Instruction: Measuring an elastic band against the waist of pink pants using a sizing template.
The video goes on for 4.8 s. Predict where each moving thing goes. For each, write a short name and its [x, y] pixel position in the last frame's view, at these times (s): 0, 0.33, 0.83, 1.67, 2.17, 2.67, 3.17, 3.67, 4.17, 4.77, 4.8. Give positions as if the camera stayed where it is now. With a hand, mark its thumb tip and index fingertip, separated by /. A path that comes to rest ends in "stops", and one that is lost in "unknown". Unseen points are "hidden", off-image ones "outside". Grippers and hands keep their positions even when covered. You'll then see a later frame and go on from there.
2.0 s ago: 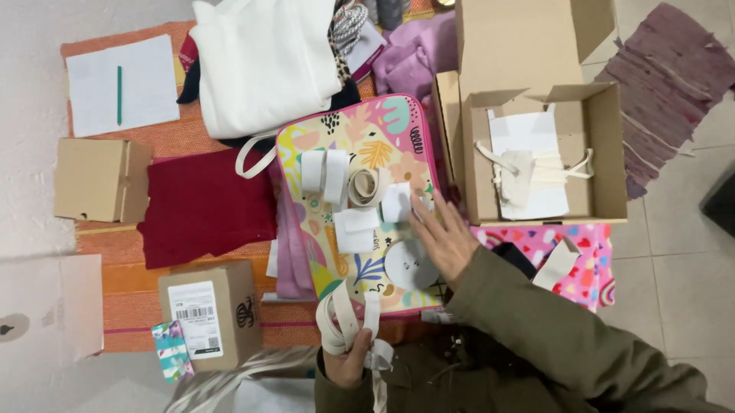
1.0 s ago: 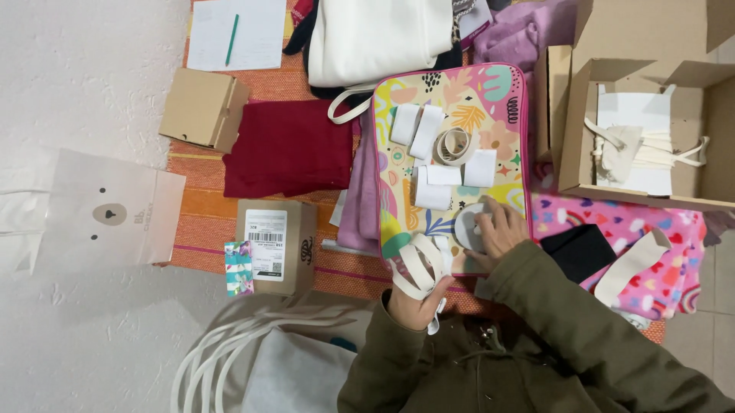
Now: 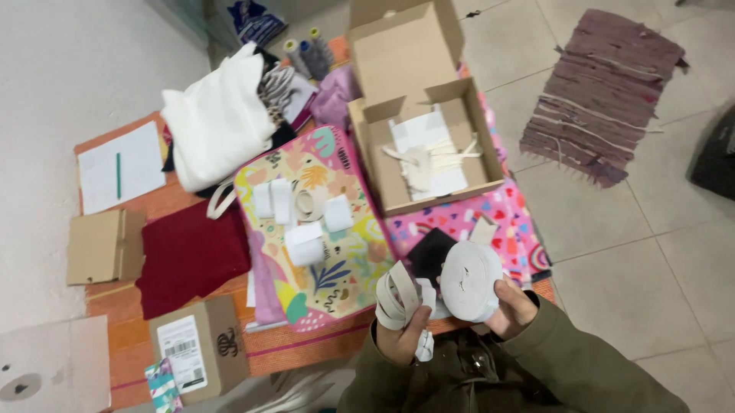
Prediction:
large roll of white elastic: [471, 280] [682, 266] outside outside outside outside outside outside outside stops
long cream elastic band: [396, 296] [578, 261] [729, 126] outside outside outside outside outside stops
left hand: [428, 311]/[427, 299] [598, 273]/[599, 275] outside outside unknown
right hand: [500, 286]/[463, 262] [734, 279]/[650, 237] outside outside outside outside outside outside outside outside outside

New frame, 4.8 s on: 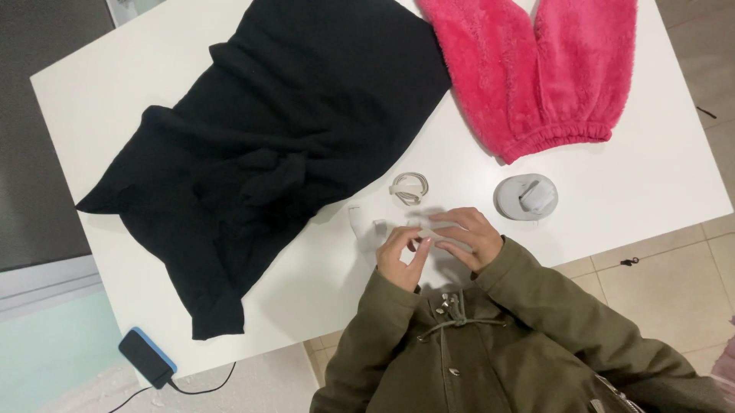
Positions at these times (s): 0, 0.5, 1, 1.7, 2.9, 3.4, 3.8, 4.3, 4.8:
long cream elastic band: [409, 187] [409, 187] [409, 187] [421, 188] [428, 211] [417, 241] [440, 244] [433, 241] [416, 191]
short cream elastic strip: [427, 233] [420, 266] [431, 256] hidden hidden hidden [466, 241] stops
left hand: [432, 244]/[429, 235] [391, 264]/[392, 265] [388, 252]/[389, 252] [410, 198]/[416, 190] unknown
right hand: [442, 249]/[435, 232] [461, 274]/[469, 287] [476, 264]/[488, 275] [464, 232]/[471, 214] [468, 213]/[474, 215] [502, 242]/[502, 238] [633, 214]/[628, 218] [694, 211]/[687, 218] [461, 232]/[470, 234]

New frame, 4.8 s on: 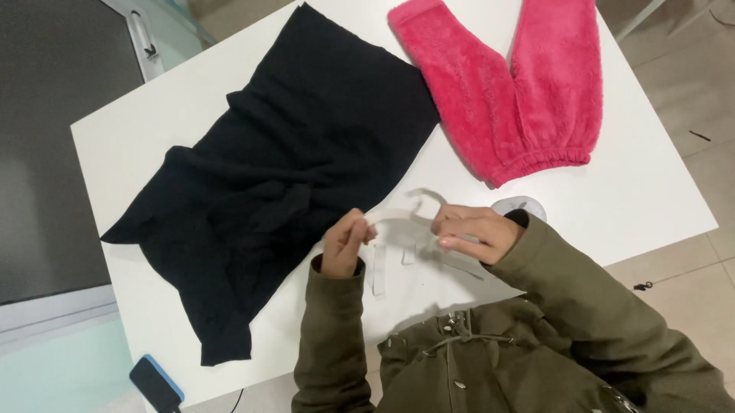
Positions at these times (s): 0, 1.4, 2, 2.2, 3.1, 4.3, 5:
short white elastic strip: [378, 270] [345, 294] [395, 278] [446, 261] [532, 254] [532, 254] [517, 245]
left hand: [357, 219]/[365, 234] [226, 292]/[231, 295] [329, 266]/[332, 269] [385, 254]/[387, 254] [487, 179]/[492, 154] [489, 188]/[475, 168] [448, 244]/[446, 240]
right hand: [442, 248]/[451, 251] [457, 292]/[459, 299] [454, 290]/[453, 298] [504, 266]/[498, 266] [570, 156]/[572, 135] [580, 168]/[595, 143] [591, 249]/[595, 243]

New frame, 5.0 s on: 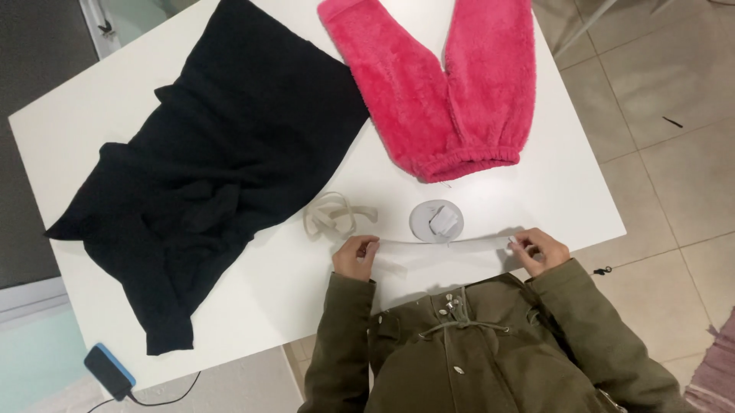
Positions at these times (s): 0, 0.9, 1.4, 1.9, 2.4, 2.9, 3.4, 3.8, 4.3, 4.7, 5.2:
short white elastic strip: [443, 243] [469, 241] [475, 248] [475, 248] [475, 248] [437, 245] [435, 173] [449, 165] [475, 157] [470, 154] [434, 261]
left hand: [374, 242]/[373, 239] [400, 249]/[399, 243] [437, 180]/[428, 168] [412, 176]/[413, 161] [420, 193]/[418, 181] [432, 246]/[432, 241] [416, 178]/[410, 176] [422, 184]/[436, 169] [417, 196]/[436, 173] [406, 187]/[408, 183] [361, 238]/[369, 229]
right hand: [514, 247]/[519, 241] [535, 224]/[539, 221] [499, 173]/[511, 156] [495, 166]/[498, 159] [510, 163]/[506, 150] [455, 250]/[434, 226] [452, 156]/[459, 156] [463, 153]/[472, 150] [521, 153]/[520, 145] [517, 166]/[515, 161] [459, 240]/[450, 238]

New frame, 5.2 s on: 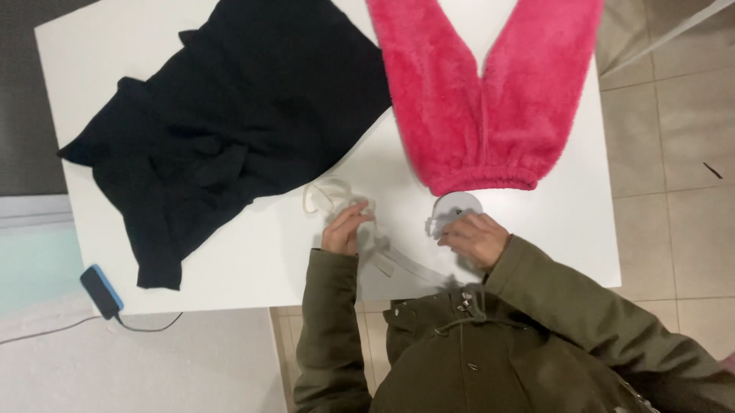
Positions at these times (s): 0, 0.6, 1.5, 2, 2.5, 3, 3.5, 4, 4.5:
long white elastic strip: [439, 227] [424, 232] [386, 232] [444, 207] [506, 193] [459, 175] [460, 173] [504, 171] [524, 178]
left hand: [358, 231]/[368, 224] [402, 259]/[391, 236] [372, 241]/[364, 224] [390, 216]/[396, 203] [386, 175]/[388, 167] [436, 175]/[434, 172] [440, 193]/[449, 179] [452, 217]/[475, 170] [453, 213]/[484, 168]
right hand: [453, 255]/[445, 251] [438, 245]/[435, 237] [420, 241]/[417, 234] [489, 211]/[469, 195] [632, 187]/[621, 183] [458, 170]/[458, 169] [456, 178]/[460, 173] [529, 174]/[537, 171] [583, 209]/[583, 199]

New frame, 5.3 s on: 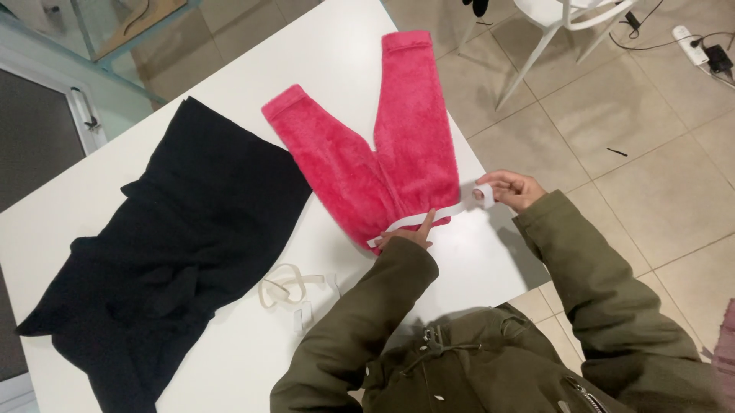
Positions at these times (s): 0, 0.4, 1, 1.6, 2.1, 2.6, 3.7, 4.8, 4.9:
long white elastic strip: [442, 213] [419, 219] [417, 217] [416, 222] [407, 226] [408, 223] stops
left hand: [432, 244]/[426, 211] [426, 244]/[426, 214] [414, 217]/[396, 224] [382, 229]/[382, 229] [371, 241]/[367, 234] [375, 237]/[371, 228] [336, 246]/[334, 247] [387, 241]/[377, 243] [384, 253]/[382, 248]
right hand: [495, 192]/[483, 187] [435, 205]/[426, 205] [411, 218]/[419, 215] [444, 216]/[443, 214] [442, 214]/[445, 211] [441, 215]/[444, 212] [486, 184]/[490, 183] [441, 217]/[445, 206] [440, 214]/[446, 204]

